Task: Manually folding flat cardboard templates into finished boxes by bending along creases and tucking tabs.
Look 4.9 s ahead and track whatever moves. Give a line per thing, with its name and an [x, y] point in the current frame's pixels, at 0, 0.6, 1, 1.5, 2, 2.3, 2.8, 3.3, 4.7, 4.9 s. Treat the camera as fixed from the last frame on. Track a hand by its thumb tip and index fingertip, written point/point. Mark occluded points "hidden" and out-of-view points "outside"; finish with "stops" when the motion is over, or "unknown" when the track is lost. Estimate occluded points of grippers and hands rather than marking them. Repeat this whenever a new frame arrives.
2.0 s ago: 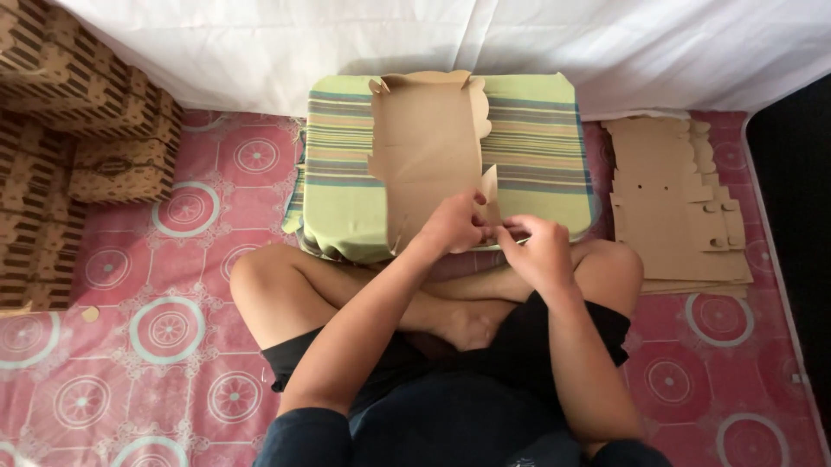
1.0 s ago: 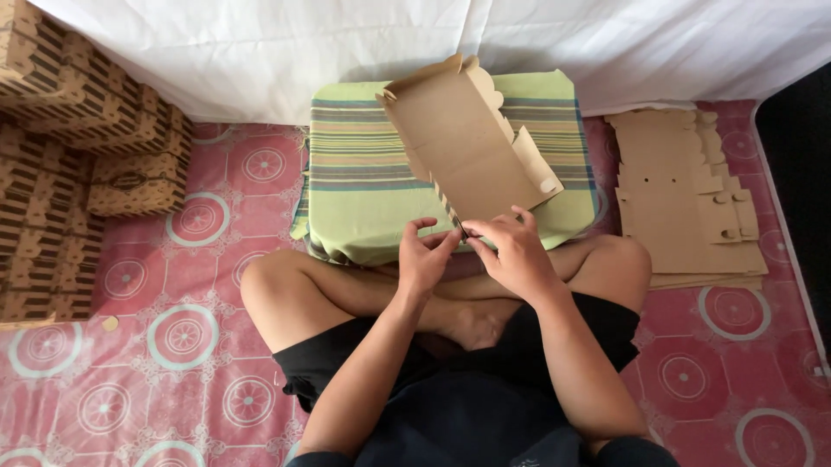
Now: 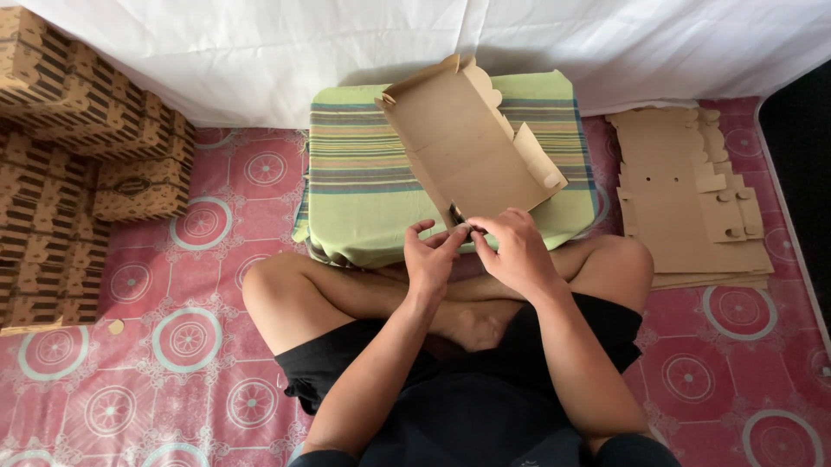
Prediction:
brown printed cardboard box: [467, 149] [468, 153] [466, 152] [466, 153] [466, 151] [461, 156] [441, 164] [438, 169] [422, 175] [417, 176]
left hand: [464, 230]/[434, 224] [465, 229]/[436, 225] [465, 230]/[437, 225] [467, 234]/[433, 216] [462, 248]/[465, 226] [446, 235]/[450, 237] [377, 215]/[372, 191] [393, 149]/[388, 155] [377, 190]/[352, 162] [453, 194]/[442, 194]
right hand: [474, 237]/[467, 224] [473, 237]/[465, 226] [476, 233]/[466, 226] [476, 232]/[470, 214] [482, 225]/[483, 207] [487, 207]/[492, 196] [496, 180]/[516, 159] [479, 125]/[463, 158] [471, 198]/[492, 165] [465, 195]/[483, 166]

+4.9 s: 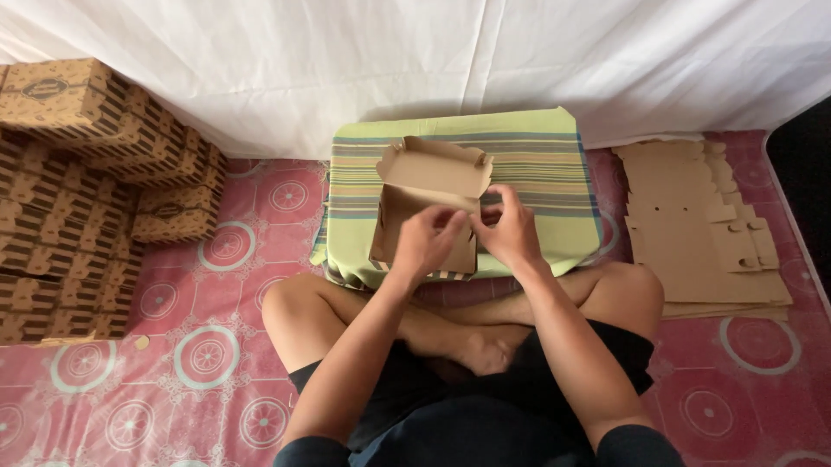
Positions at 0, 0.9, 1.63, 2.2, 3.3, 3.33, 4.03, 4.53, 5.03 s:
brown printed cardboard box: [430, 201] [423, 207] [422, 208] [424, 209] [453, 207] [461, 207] [474, 205] [494, 204] [492, 202]
left hand: [462, 218]/[453, 219] [464, 226]/[465, 224] [461, 230]/[465, 231] [463, 223]/[469, 228] [478, 252]/[469, 236] [485, 264]/[479, 240] unknown
right hand: [474, 220]/[491, 193] [473, 222]/[488, 199] [472, 220]/[489, 205] [474, 221]/[489, 207] [501, 213]/[504, 202] [511, 208]/[513, 199] [523, 200]/[523, 191] [538, 206]/[542, 190] [450, 221]/[448, 211]

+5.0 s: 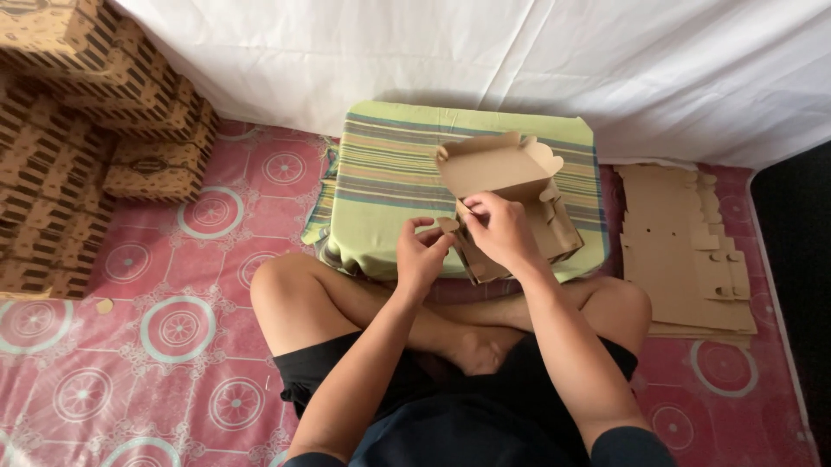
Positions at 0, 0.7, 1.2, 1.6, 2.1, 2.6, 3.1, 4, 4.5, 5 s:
brown printed cardboard box: [510, 202] [500, 203] [500, 203] [499, 205] [470, 208] [459, 208] [443, 200] [428, 216] [431, 217] [480, 212]
left hand: [450, 240]/[433, 225] [456, 228]/[431, 225] [457, 231]/[442, 227] [448, 224]/[441, 226] [417, 208]/[418, 200] [408, 197]/[406, 189] [469, 188]/[472, 174] [463, 205]/[464, 199] [479, 232]/[477, 214] [419, 186]/[418, 174]
right hand: [467, 217]/[466, 206] [465, 233]/[463, 224] [468, 235]/[464, 225] [459, 234]/[463, 222] [518, 207]/[532, 201] [532, 167]/[536, 162] [502, 176]/[504, 163] [479, 215]/[480, 200] [474, 208]/[489, 197] [545, 165]/[556, 152]

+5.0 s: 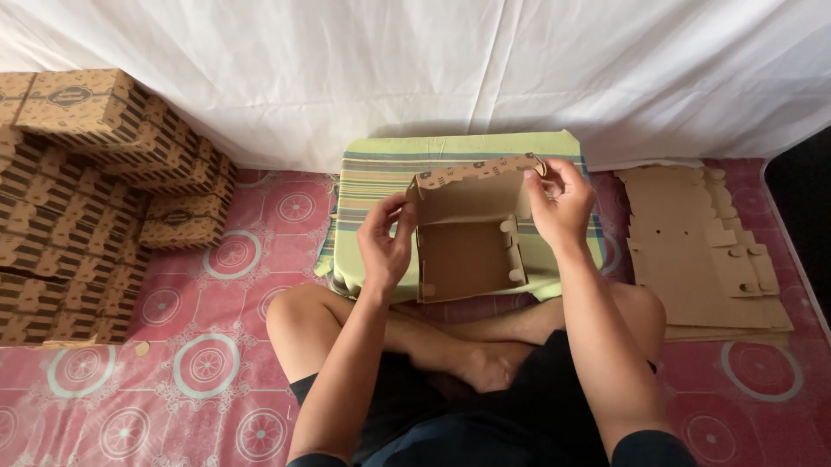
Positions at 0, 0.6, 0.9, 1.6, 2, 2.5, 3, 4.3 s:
brown printed cardboard box: [471, 227] [484, 235] [492, 233] [505, 232] [503, 236] [482, 231] [459, 229] [461, 224]
left hand: [411, 207]/[409, 196] [443, 220]/[442, 209] [448, 218]/[449, 214] [455, 223]/[463, 212] [473, 230]/[454, 210] [438, 244]/[439, 240] [419, 225]/[416, 224] [417, 229]/[415, 199]
right hand: [530, 176]/[539, 163] [455, 220]/[461, 216] [460, 221]/[463, 220] [474, 220]/[472, 221] [474, 225]/[468, 232] [459, 251]/[463, 223] [501, 213]/[500, 196] [508, 218]/[504, 190]

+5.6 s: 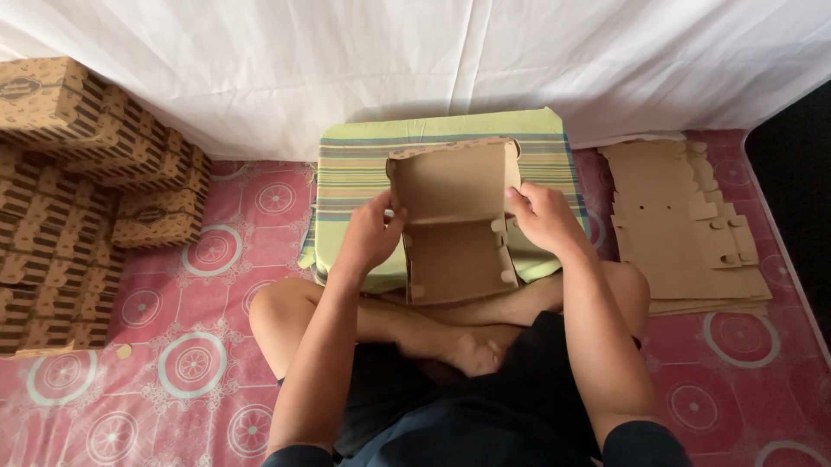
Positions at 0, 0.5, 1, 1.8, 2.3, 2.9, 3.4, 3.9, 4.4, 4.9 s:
left hand: [404, 214]/[404, 202] [390, 232]/[380, 204] [416, 267]/[395, 236] [425, 267]/[401, 234] [415, 259]/[387, 239] [417, 256]/[377, 240] [421, 266]/[383, 239] [462, 257]/[459, 234] [476, 247]/[474, 232] [482, 248]/[477, 228]
right hand: [510, 192]/[518, 211] [525, 224]/[505, 184] [520, 242]/[517, 216] [505, 250]/[513, 230] [479, 256]/[475, 241] [445, 250]/[435, 238] [444, 250]/[432, 241] [507, 255]/[533, 241] [500, 250]/[522, 232] [513, 252]/[518, 231]

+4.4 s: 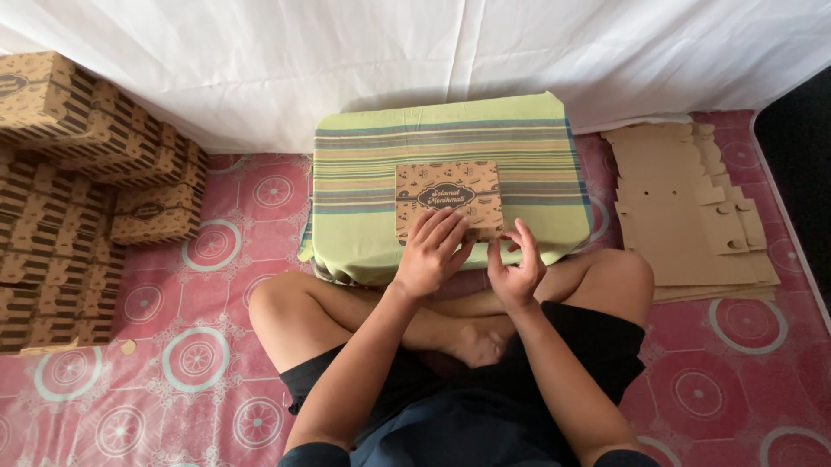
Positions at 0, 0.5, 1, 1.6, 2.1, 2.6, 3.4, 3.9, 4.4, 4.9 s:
left hand: [472, 234]/[469, 218] [478, 234]/[471, 215] [403, 216]/[392, 213] [408, 216]/[400, 214] [394, 218]/[403, 215] [397, 215]/[395, 209] [426, 177]/[423, 155] [437, 182]/[429, 155] [411, 176]/[396, 170] [422, 190]/[404, 169]
right hand: [496, 236]/[518, 217] [510, 237]/[515, 216] [496, 222]/[496, 209] [446, 225]/[438, 229] [415, 222]/[415, 227] [436, 207]/[440, 201] [472, 169]/[473, 173] [443, 176]/[445, 181] [493, 173]/[490, 167] [483, 185]/[496, 162]

